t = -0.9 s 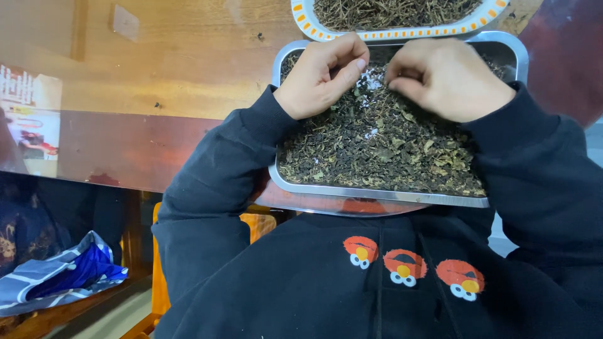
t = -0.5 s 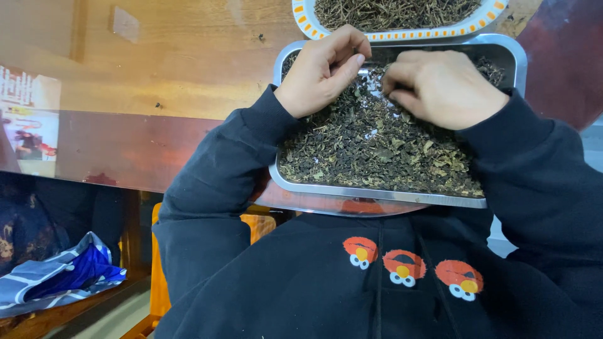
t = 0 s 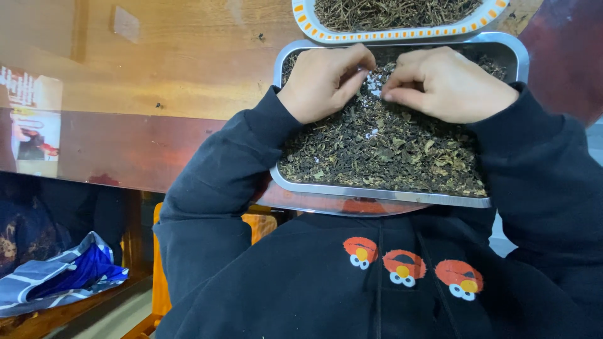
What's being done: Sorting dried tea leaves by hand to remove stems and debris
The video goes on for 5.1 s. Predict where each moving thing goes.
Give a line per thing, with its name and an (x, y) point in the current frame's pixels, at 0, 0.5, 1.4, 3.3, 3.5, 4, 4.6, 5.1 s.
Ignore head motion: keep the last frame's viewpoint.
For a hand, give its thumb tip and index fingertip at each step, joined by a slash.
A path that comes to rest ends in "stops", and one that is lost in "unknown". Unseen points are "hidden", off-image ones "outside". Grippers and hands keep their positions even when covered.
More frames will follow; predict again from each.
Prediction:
pile of dried tea leaves: (383, 141) (383, 141) (383, 141) (383, 141) (383, 141) (381, 137) (392, 129) (388, 135)
left hand: (363, 73)/(368, 70) (357, 56)/(361, 54) (377, 91)/(386, 77) (310, 24)/(323, 28) (289, 13)/(306, 19) (293, 14)/(311, 21) (358, 73)/(368, 80) (350, 122)/(354, 122)
right hand: (389, 95)/(385, 93) (378, 85)/(385, 82) (430, 32)/(434, 28) unknown

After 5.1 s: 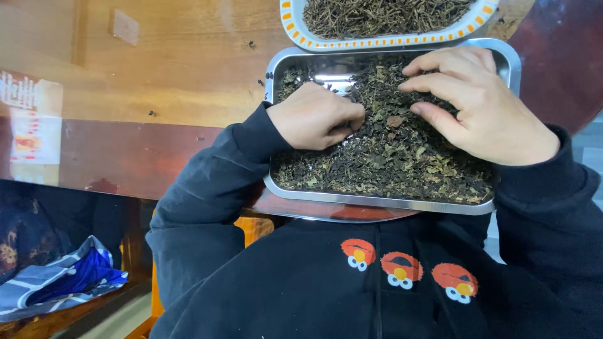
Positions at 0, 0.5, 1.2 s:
left hand: (344, 128)/(348, 128) (343, 112)/(343, 111) (337, 69)/(333, 83)
right hand: (414, 107)/(404, 90) (395, 125)/(392, 113) (366, 117)/(369, 112)

